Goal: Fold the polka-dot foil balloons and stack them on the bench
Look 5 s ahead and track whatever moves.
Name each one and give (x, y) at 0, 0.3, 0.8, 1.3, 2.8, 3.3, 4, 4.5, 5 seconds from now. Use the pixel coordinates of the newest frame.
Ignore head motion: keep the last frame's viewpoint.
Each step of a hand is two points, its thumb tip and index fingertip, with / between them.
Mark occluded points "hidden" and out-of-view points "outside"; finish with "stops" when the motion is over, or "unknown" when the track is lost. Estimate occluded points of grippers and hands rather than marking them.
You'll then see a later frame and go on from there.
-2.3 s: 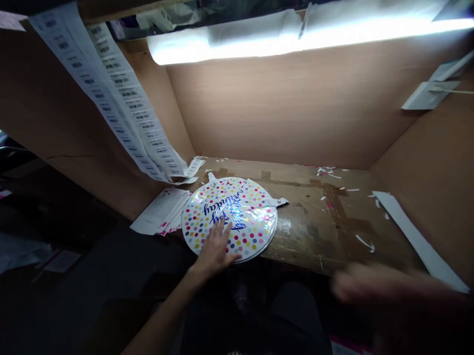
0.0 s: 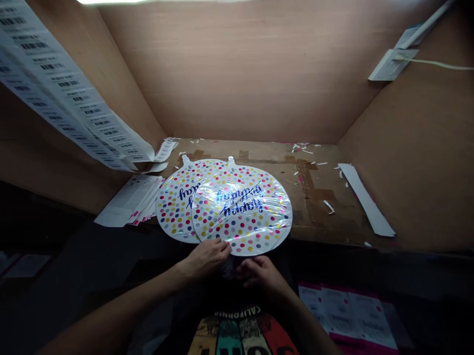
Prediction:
small stack of polka-dot foil balloons: (241, 210) (242, 205) (262, 206) (277, 202) (221, 195) (248, 212) (248, 224) stops
polka-dot foil birthday balloon: hidden hidden hidden hidden (220, 196) (244, 212) (246, 203) (251, 202) (245, 187)
left hand: (224, 257)/(228, 258) (218, 242)/(225, 245) (229, 236)/(237, 228) (233, 232)/(245, 215) (217, 237)/(225, 224) (222, 248)/(226, 243) (220, 231)/(219, 240) (221, 232)/(219, 234) (218, 176)/(213, 183)
right hand: (245, 261)/(243, 268) (254, 255)/(248, 232) (293, 246)/(286, 225) (307, 238)/(297, 218) (235, 239)/(228, 220) (246, 250)/(238, 246) (264, 248)/(270, 253) (260, 231)/(268, 239) (277, 195)/(286, 173)

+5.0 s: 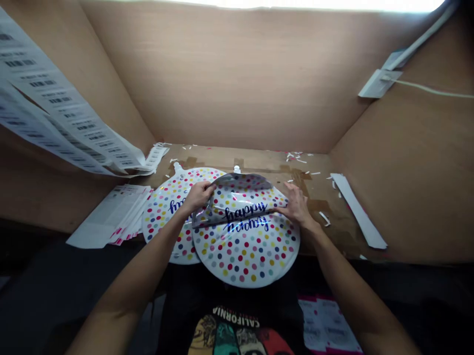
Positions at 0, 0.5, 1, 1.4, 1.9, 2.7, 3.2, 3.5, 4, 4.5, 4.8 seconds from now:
polka-dot foil birthday balloon: (243, 198) (240, 203) (248, 199) (251, 198) (276, 197) (291, 202) (250, 223) (251, 216) (243, 203) stops
left hand: (215, 187)/(210, 195) (206, 207)/(203, 193) (225, 212)/(221, 198) (229, 210)/(224, 194) (229, 200)/(224, 190) (265, 186)/(263, 188) (219, 237)/(225, 238) (220, 236)/(230, 233) (218, 234)/(232, 224) (218, 231)/(224, 227) (218, 232)/(225, 227)
right hand: (275, 207)/(283, 183) (274, 198)/(283, 196) (282, 195)/(285, 200) (276, 191)/(278, 198) (319, 215)/(323, 224) (310, 201)/(323, 179) (278, 246)/(262, 232) (273, 247)/(273, 238) (286, 195)/(278, 179) (287, 204)/(279, 201) (290, 201)/(287, 204)

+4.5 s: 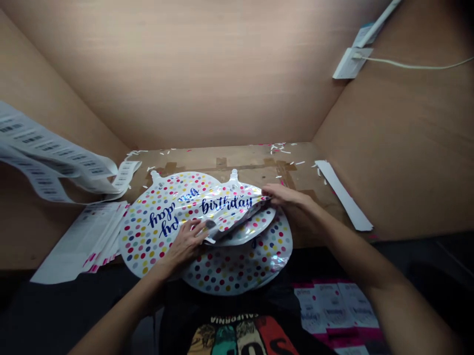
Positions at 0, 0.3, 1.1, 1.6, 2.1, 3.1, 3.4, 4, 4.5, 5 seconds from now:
small stack of polka-dot foil balloons: (236, 252) (236, 252) (236, 252) (236, 252) (236, 252) (236, 252) (236, 252) (236, 252) (239, 239) (230, 227)
polka-dot foil birthday balloon: (226, 210) (225, 208) (228, 220) (247, 208) (245, 201) (232, 232) (237, 252) (284, 192) (303, 174) (301, 177)
polka-dot foil birthday balloon: (236, 252) (236, 252) (236, 252) (236, 252) (236, 252) (236, 252) (236, 252) (236, 252) (239, 239) (230, 227)
left hand: (205, 241)/(211, 235) (205, 242)/(212, 235) (205, 244)/(216, 236) (230, 210)/(226, 201) unknown
right hand: (273, 201)/(265, 199) (276, 197)/(274, 201) (260, 241)/(251, 231) (262, 213)/(264, 215) (257, 209)/(260, 202) (243, 232)/(237, 226) (251, 237)/(247, 236) (297, 182)/(296, 188) (295, 185)/(299, 181) (271, 203)/(269, 200)

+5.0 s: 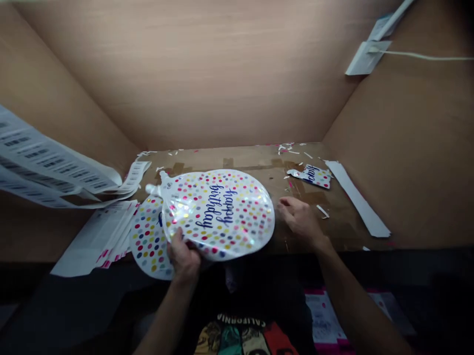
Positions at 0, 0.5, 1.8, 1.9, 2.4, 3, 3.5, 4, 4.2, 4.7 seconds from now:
small stack of polka-dot foil balloons: (238, 228) (231, 218) (241, 241) stops
polka-dot foil birthday balloon: (238, 227) (230, 216) (239, 219) (239, 219) (236, 218) (231, 218) (241, 195) (250, 194) (264, 201) (276, 222)
right hand: (280, 205)/(278, 202) (255, 261)/(246, 251) (265, 240)/(278, 244) (264, 238)/(275, 243) (253, 228)/(266, 235) (276, 239)/(271, 236) (276, 189)/(279, 195) (290, 193)/(293, 196) (314, 206)/(316, 211) (319, 232)/(330, 234)

